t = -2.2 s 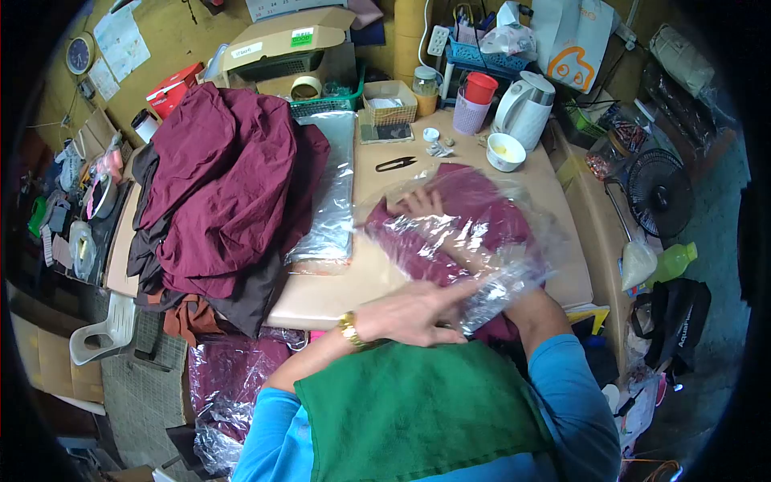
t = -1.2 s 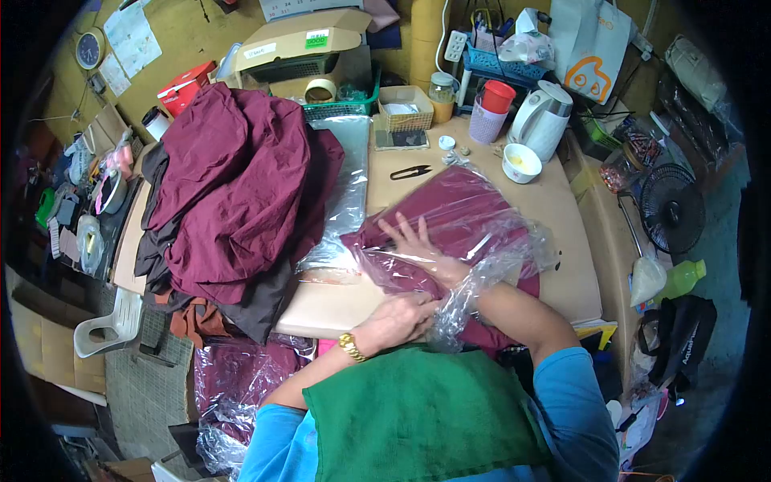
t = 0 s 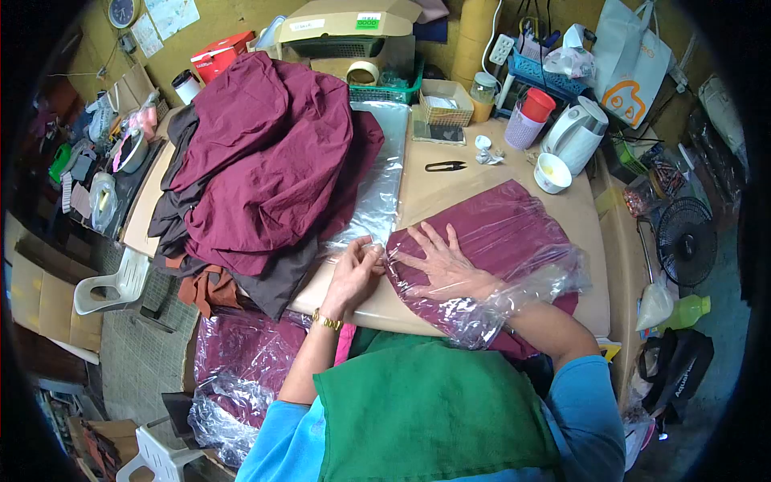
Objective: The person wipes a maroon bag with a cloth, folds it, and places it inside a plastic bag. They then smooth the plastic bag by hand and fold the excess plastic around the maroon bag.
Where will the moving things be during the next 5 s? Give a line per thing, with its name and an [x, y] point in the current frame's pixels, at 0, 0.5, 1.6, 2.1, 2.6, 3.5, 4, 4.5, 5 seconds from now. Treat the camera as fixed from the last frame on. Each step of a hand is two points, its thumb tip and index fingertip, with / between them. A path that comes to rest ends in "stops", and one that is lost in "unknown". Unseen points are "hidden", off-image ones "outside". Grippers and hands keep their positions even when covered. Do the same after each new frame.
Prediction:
maroon fabric shoulder bag: [488, 247] [490, 246] [465, 221] [427, 240] [426, 224] [422, 236] [443, 227] [429, 243] [419, 248]
clear plastic bag: [488, 259] [489, 258] [476, 226] [455, 245] [469, 238] [463, 254] [468, 242] [464, 256] [457, 255]
left hand: [378, 246]/[372, 237] [400, 250]/[401, 255] [401, 197]/[398, 205] [342, 273]/[339, 279] [343, 255]/[339, 259] [564, 332]/[586, 309] [438, 318]/[460, 297] [461, 346]/[477, 326] [445, 337]/[461, 301]
right hand: [413, 293]/[397, 251] [415, 297]/[404, 250] [530, 228]/[527, 227] [556, 309]/[551, 294] [598, 286]/[599, 278] [424, 293]/[406, 252] [429, 265]/[423, 220] [415, 293]/[405, 249] [402, 222]/[397, 183]

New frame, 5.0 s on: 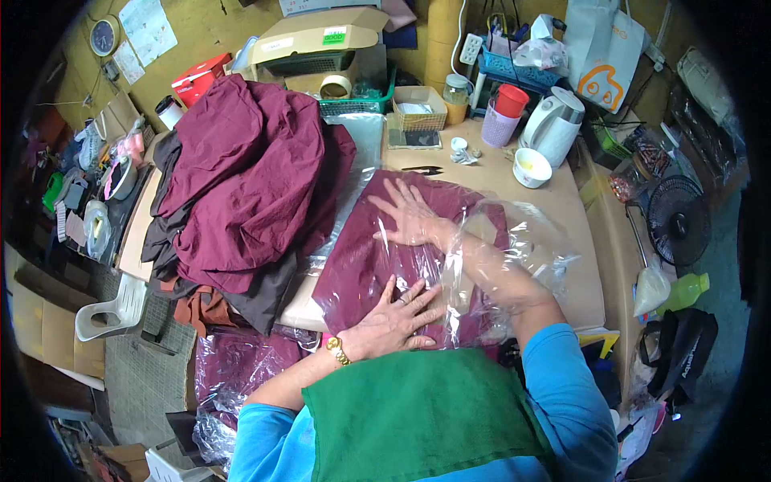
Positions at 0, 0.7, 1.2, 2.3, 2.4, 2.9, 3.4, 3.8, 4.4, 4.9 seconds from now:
maroon fabric shoulder bag: [398, 255] [401, 254] [399, 252] [417, 260] [414, 256] [409, 254] [406, 256] [409, 260] [421, 210] [379, 228]
clear plastic bag: [436, 259] [443, 258] [445, 259] [464, 266] [464, 262] [450, 261] [454, 259] [455, 260] [466, 201] [430, 219]
left hand: [430, 341]/[443, 304] [353, 251]/[329, 253] [338, 259]/[333, 264] [401, 248]/[387, 209] [407, 249]/[393, 213] [405, 255]/[390, 220] [407, 255]/[389, 219] [404, 198]/[393, 173] [377, 225]/[376, 211] [263, 184]/[267, 174]
right hand: [381, 231]/[373, 193] [389, 210]/[398, 175] [432, 282]/[414, 264] [523, 230]/[530, 203] [467, 226]/[473, 196] [559, 198]/[563, 200] [584, 272]/[594, 275] [541, 249]/[560, 252] [568, 50]/[528, 57] [645, 144]/[632, 139]

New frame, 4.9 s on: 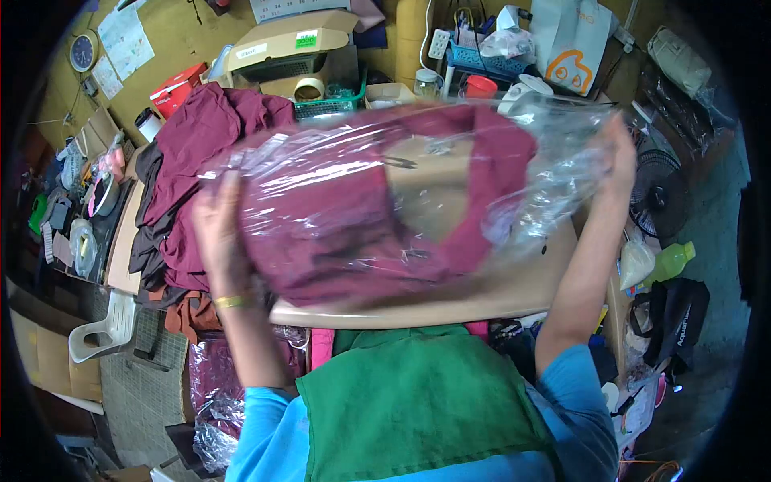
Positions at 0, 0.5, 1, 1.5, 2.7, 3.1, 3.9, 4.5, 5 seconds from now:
maroon fabric shoulder bag: [355, 211] [279, 238] [324, 247] [360, 239] [360, 237] [370, 238] [372, 237] [367, 227] [363, 233]
clear plastic bag: [404, 199] [323, 243] [354, 248] [378, 236] [385, 234] [391, 229] [391, 234] [388, 223] [380, 236]
left hand: [245, 178]/[248, 169] [390, 252]/[387, 202] [297, 187]/[300, 187] [243, 193]/[256, 204] [258, 220]/[247, 220] [263, 206]/[245, 205] [255, 218]/[254, 217] [202, 224]/[215, 223] [421, 239]/[414, 169]
right hand: [610, 115]/[596, 113] [429, 233]/[428, 225] [493, 251]/[496, 251] [516, 234]/[516, 242] [535, 226]/[531, 228] [531, 210]/[539, 207] [518, 215]/[525, 220] [584, 214]/[569, 217] [401, 232]/[412, 220]

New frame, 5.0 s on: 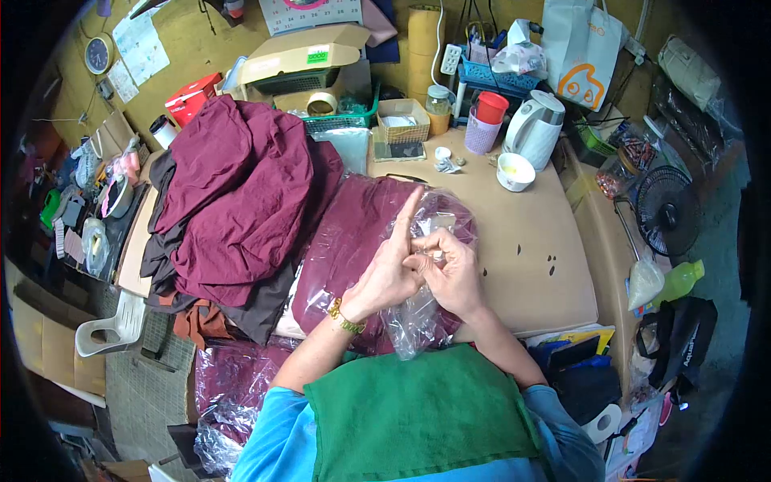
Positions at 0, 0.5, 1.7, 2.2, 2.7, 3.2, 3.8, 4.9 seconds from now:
left hand: [425, 262]/[419, 193] [427, 289]/[409, 220] [406, 280]/[417, 270] [419, 279]/[419, 273] [406, 270]/[399, 275] [424, 274]/[423, 266] [419, 275]/[419, 266] [422, 285]/[419, 269]
right hand: [404, 257]/[416, 244] [438, 229]/[434, 232] [425, 242]/[423, 232] [430, 238]/[418, 232] [411, 269]/[415, 263] [437, 250]/[429, 253] [433, 264]/[436, 266] [432, 275]/[430, 268]

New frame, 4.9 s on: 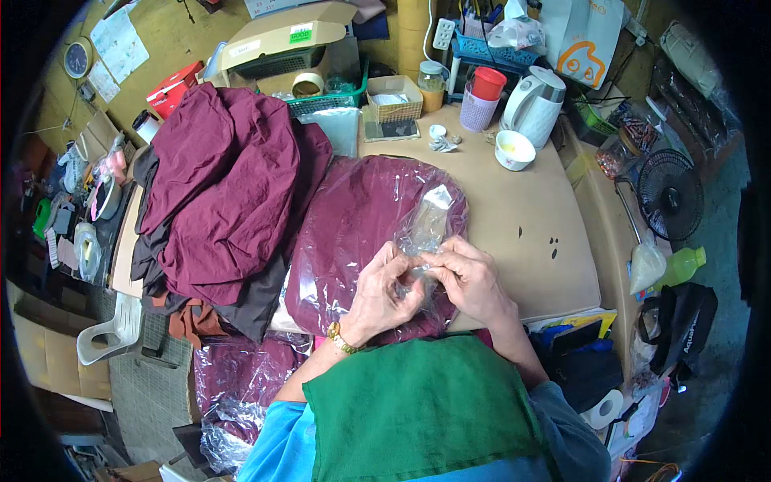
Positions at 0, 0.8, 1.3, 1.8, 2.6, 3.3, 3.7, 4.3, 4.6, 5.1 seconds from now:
maroon fabric shoulder bag: [359, 241] [363, 241] [365, 243] [370, 241] [376, 245] [508, 253] [458, 242] [443, 250] [439, 254] [436, 244]
clear plastic bag: [376, 243] [380, 244] [382, 246] [388, 246] [402, 249] [470, 197] [420, 239] [399, 252] [397, 253] [403, 246]
left hand: [422, 277]/[417, 260] [430, 263]/[425, 252] [427, 258]/[421, 255] [422, 292]/[416, 257] [422, 280]/[409, 244] [423, 155]/[453, 131] [315, 264]/[335, 247] [226, 294]/[211, 280] [390, 231]/[382, 199] [369, 233]/[343, 200]
right hand: [432, 266]/[430, 259] [443, 258]/[432, 257] [485, 232]/[477, 232] [423, 271]/[429, 260] [483, 259]/[490, 247] [598, 265]/[587, 233] [456, 270]/[463, 233] [425, 302]/[429, 259] [433, 201]/[449, 176] [429, 204]/[445, 178]

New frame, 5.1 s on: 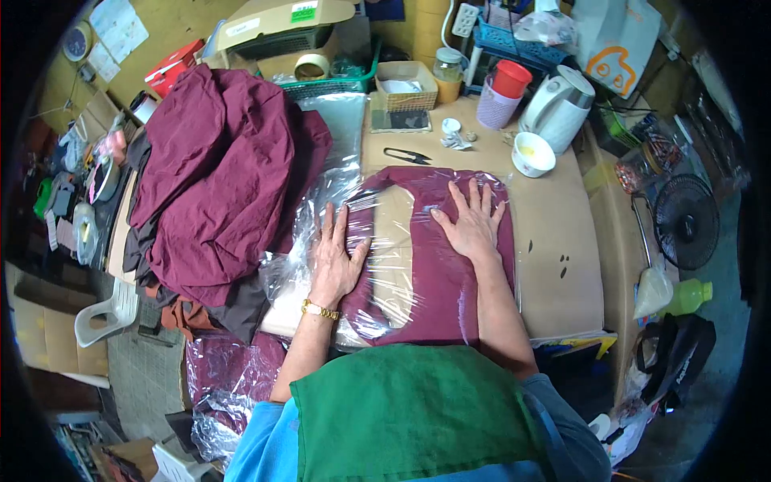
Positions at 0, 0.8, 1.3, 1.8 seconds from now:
clear plastic bag: [404, 255] [386, 279] [382, 278] [369, 279]
left hand: [367, 239]/[340, 201] [245, 214]/[260, 228] [266, 240]/[269, 249] [241, 253]/[239, 257]
right hand: [435, 209]/[455, 181] [433, 216]/[452, 183] [401, 293]/[405, 252] [404, 290]/[406, 251]

